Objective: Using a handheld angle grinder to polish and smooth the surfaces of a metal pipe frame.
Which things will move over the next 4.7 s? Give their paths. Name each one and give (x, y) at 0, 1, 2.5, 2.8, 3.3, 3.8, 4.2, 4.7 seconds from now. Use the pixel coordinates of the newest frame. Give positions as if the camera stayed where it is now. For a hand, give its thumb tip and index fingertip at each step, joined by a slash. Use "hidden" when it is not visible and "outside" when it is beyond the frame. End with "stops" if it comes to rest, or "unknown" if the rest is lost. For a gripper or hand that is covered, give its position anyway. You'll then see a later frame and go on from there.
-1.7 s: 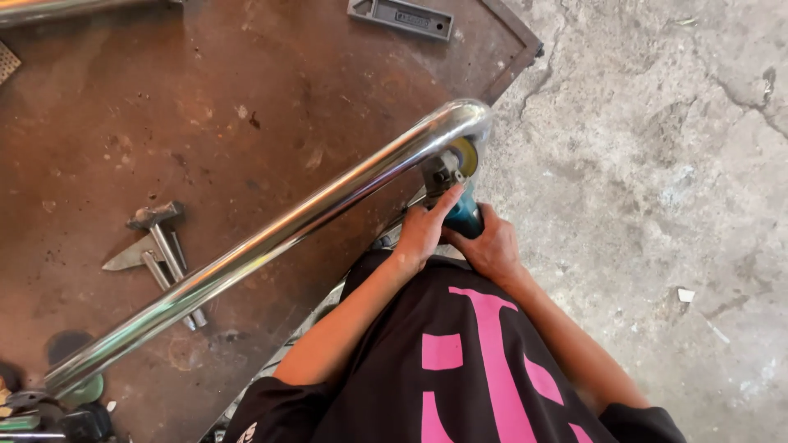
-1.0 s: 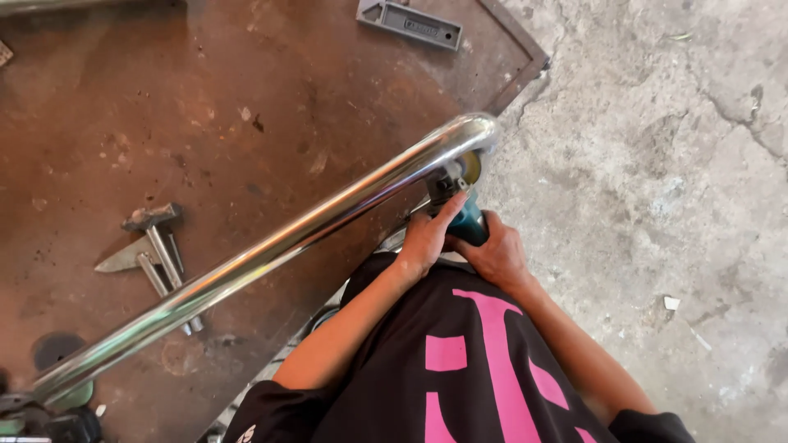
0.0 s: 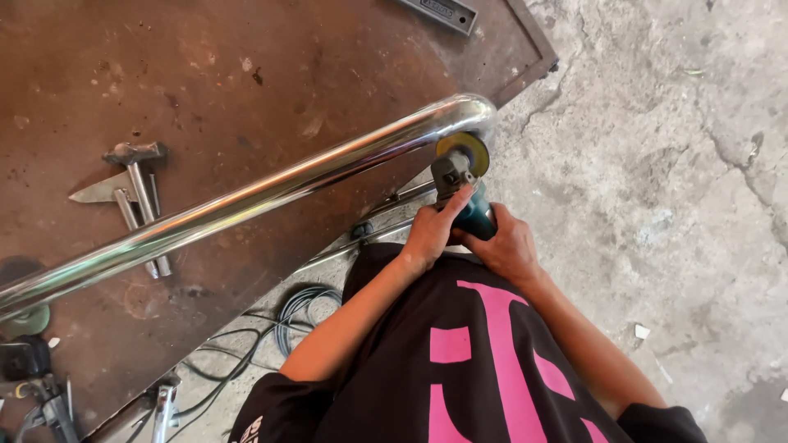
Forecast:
left hand: (476, 193)/(468, 223) (498, 215)/(479, 229) (493, 221)/(468, 238) (495, 220)/(471, 234) (495, 224)/(469, 237) (494, 216)/(471, 233) (488, 214)/(469, 230) (478, 205)/(468, 217)

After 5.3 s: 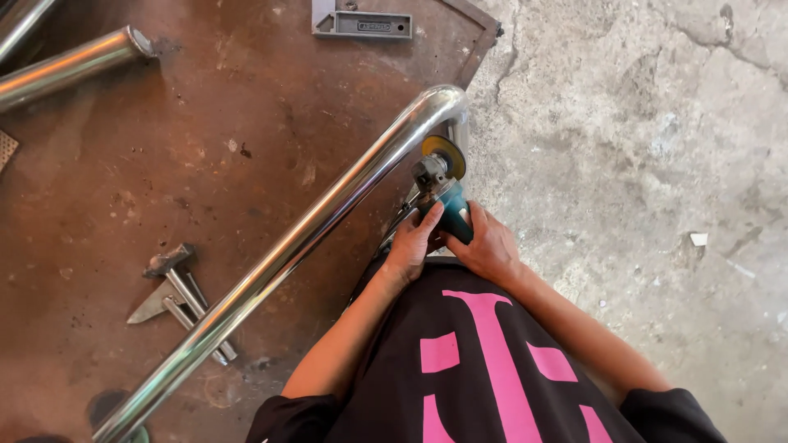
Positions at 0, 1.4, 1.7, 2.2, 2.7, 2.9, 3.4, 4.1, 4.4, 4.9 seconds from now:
teal angle grinder with yellow disc: (448, 199) (446, 201) (476, 236) (561, 270) (583, 261) (574, 239) (475, 207) (468, 221) (475, 222) (477, 226)
left hand: (441, 204)/(443, 214) (439, 212)/(440, 217) (445, 231)/(440, 228) (431, 137)/(426, 110) (536, 244)/(527, 244) (572, 250)/(553, 238) (489, 217)/(471, 214) (483, 234)/(455, 234) (491, 237)/(463, 232) (490, 241)/(458, 235)
right hand: (444, 239)/(468, 202) (440, 243)/(465, 208) (462, 270)/(487, 243) (543, 290)/(559, 283) (570, 283)/(575, 273) (561, 265)/(561, 255) (480, 207)/(460, 218) (479, 220)/(463, 246) (489, 221)/(475, 247) (487, 228)/(471, 248)

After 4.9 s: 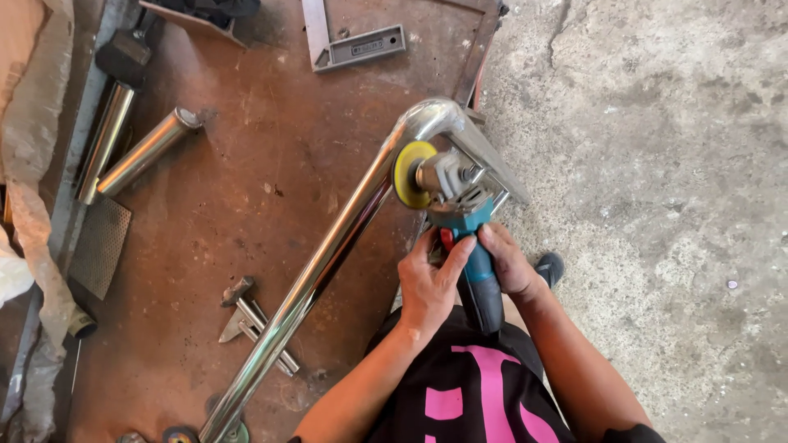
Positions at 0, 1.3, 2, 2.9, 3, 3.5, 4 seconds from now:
teal angle grinder with yellow disc: (465, 221) (470, 190) (472, 192) (476, 186) (481, 179) (472, 178) (463, 161)
left hand: (471, 239)/(451, 231) (462, 213)/(466, 199) (463, 213)/(467, 192) (466, 205)/(471, 187) (467, 201)/(473, 182) (463, 200)/(469, 181) (450, 182)/(462, 172)
right hand: (476, 223)/(465, 244) (468, 206)/(470, 214) (468, 210)/(473, 213) (469, 199)/(478, 204) (474, 195)/(483, 201) (461, 193)/(478, 196) (451, 174)/(472, 184)

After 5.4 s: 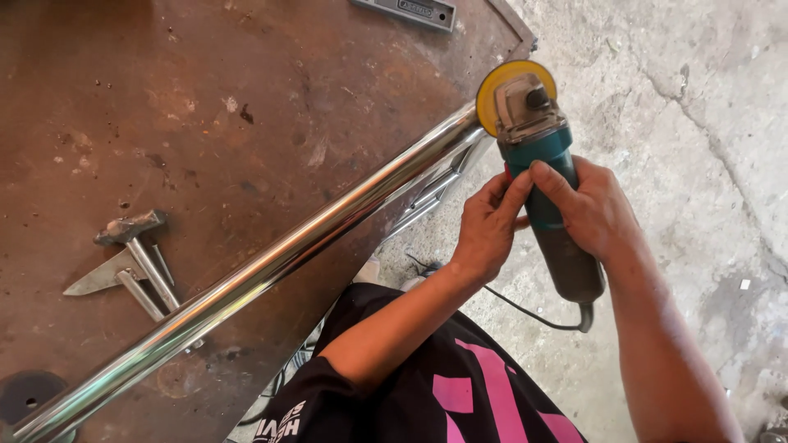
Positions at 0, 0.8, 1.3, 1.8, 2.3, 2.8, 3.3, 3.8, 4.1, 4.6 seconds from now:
teal angle grinder with yellow disc: (538, 160) (541, 146) (569, 177) (538, 189) (552, 183) (554, 167) (547, 183) (546, 196) (543, 202) (539, 203)
left hand: (533, 172)/(538, 171) (526, 160)/(539, 156) (572, 195)/(554, 180) (541, 190)/(526, 182) (548, 186)/(539, 179) (542, 172)/(541, 170) (545, 191)/(537, 185) (553, 208)/(543, 203) (545, 213)/(539, 203) (533, 215)/(532, 205)
right hand: (525, 162)/(542, 193) (541, 146)/(548, 178) (573, 168)/(554, 186) (529, 198)/(537, 199) (537, 192)/(550, 195) (535, 175)/(552, 181) (535, 197)/(550, 194) (533, 213)/(551, 201) (528, 222)/(549, 202) (525, 227)/(548, 203)

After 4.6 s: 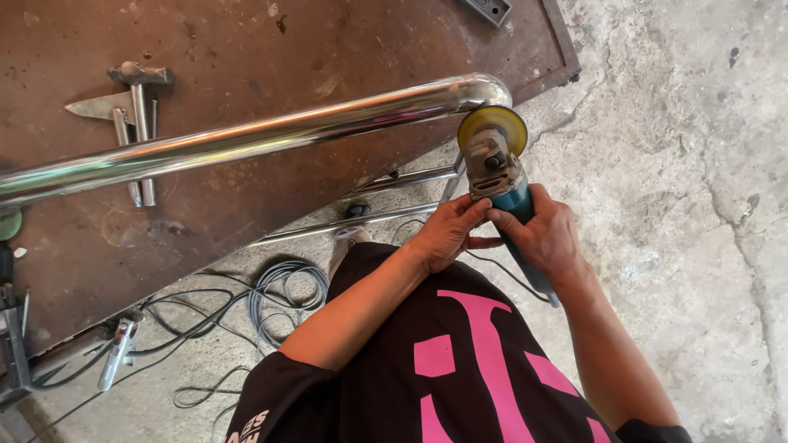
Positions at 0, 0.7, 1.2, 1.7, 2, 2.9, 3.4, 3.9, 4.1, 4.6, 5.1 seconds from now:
teal angle grinder with yellow disc: (506, 197) (499, 196) (509, 194) (502, 202) (479, 207) (482, 205) (476, 203) (478, 206) (482, 207) (503, 203) (502, 201)
left hand: (493, 201)/(500, 197) (490, 200)/(495, 200) (506, 197)/(506, 194) (509, 201)/(493, 210) (496, 217)/(471, 223) (485, 230)/(471, 194) (482, 232)/(469, 197) (488, 234)/(474, 202) (491, 234)/(475, 202) (499, 223)/(480, 205) (502, 222)/(485, 193)
right hand: (485, 214)/(519, 207) (483, 214)/(515, 204) (490, 206)/(515, 206) (482, 206)/(494, 210) (470, 211)/(466, 202) (496, 196)/(470, 207) (491, 196)/(460, 205) (492, 198)/(461, 209) (498, 197)/(467, 207) (531, 185)/(483, 204) (525, 187)/(486, 204)

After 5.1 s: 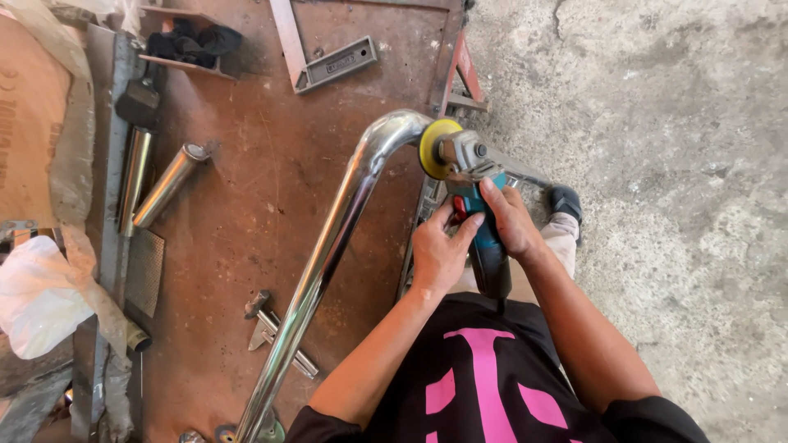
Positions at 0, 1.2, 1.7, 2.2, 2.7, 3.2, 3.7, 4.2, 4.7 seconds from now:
teal angle grinder with yellow disc: (475, 197) (472, 169) (478, 141) (478, 128) (476, 110) (473, 98) (473, 88) (467, 95) (427, 97)
left hand: (482, 218)/(463, 199) (484, 187)/(465, 178) (491, 160)/(464, 158) (496, 143)/(467, 141) (496, 129)/(470, 130) (496, 103)/(467, 117) (498, 87)/(465, 111) (486, 87)/(462, 112) (419, 101)/(435, 107)
right hand: (472, 174)/(472, 206) (468, 148)/(469, 182) (468, 119)/(476, 159) (453, 101)/(477, 145) (466, 85)/(470, 127) (453, 80)/(479, 119) (449, 69)/(470, 110) (441, 64)/(462, 106) (420, 109)/(440, 108)

